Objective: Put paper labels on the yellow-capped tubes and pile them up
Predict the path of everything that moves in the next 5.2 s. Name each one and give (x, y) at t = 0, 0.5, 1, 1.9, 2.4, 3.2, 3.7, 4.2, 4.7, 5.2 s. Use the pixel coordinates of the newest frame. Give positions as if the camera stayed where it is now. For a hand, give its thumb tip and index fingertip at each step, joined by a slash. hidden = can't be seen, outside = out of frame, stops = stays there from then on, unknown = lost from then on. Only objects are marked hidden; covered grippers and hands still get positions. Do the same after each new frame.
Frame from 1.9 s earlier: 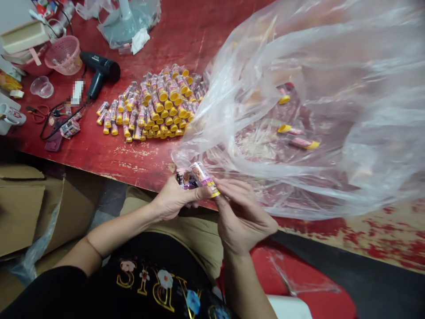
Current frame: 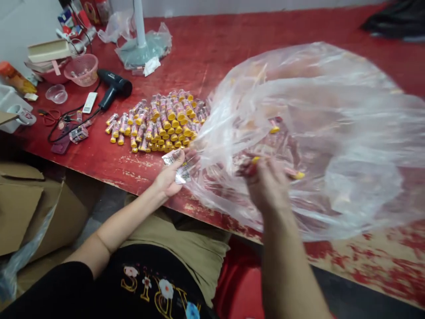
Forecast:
yellow-capped tube: (249, 166) (227, 188) (248, 194) (236, 201) (237, 202) (214, 209) (215, 207) (212, 197) (208, 194) (198, 190)
stack of printed labels: (177, 166) (185, 177) (187, 180) (189, 185) (189, 185) (191, 182) (190, 185) (191, 192) (187, 189) (181, 188)
left hand: (188, 149)/(189, 151) (202, 169)/(193, 169) (203, 167)/(195, 172) (201, 172)/(194, 177) (202, 175)/(197, 179) (212, 186)/(200, 181) (217, 197)/(203, 189) (215, 197)/(204, 188) (214, 199)/(201, 180) (204, 195)/(194, 189)
right hand: (251, 154)/(245, 159) (209, 177)/(210, 180) (254, 193)/(242, 180) (230, 204)/(249, 196) (232, 207)/(251, 199) (219, 220)/(222, 211) (219, 217)/(222, 212) (214, 208)/(220, 201) (210, 203)/(216, 200) (202, 198)/(208, 196)

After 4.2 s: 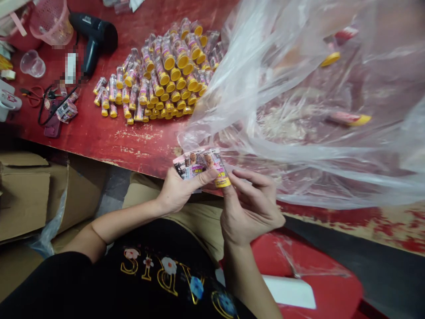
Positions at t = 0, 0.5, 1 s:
yellow-capped tube: (218, 169) (214, 166) (204, 162)
stack of printed labels: (193, 165) (189, 162) (181, 161)
left hand: (223, 169)/(210, 158) (221, 171)/(206, 149) (208, 168)/(198, 160)
right hand: (222, 180)/(230, 172) (217, 175)/(225, 171) (208, 170)/(215, 168)

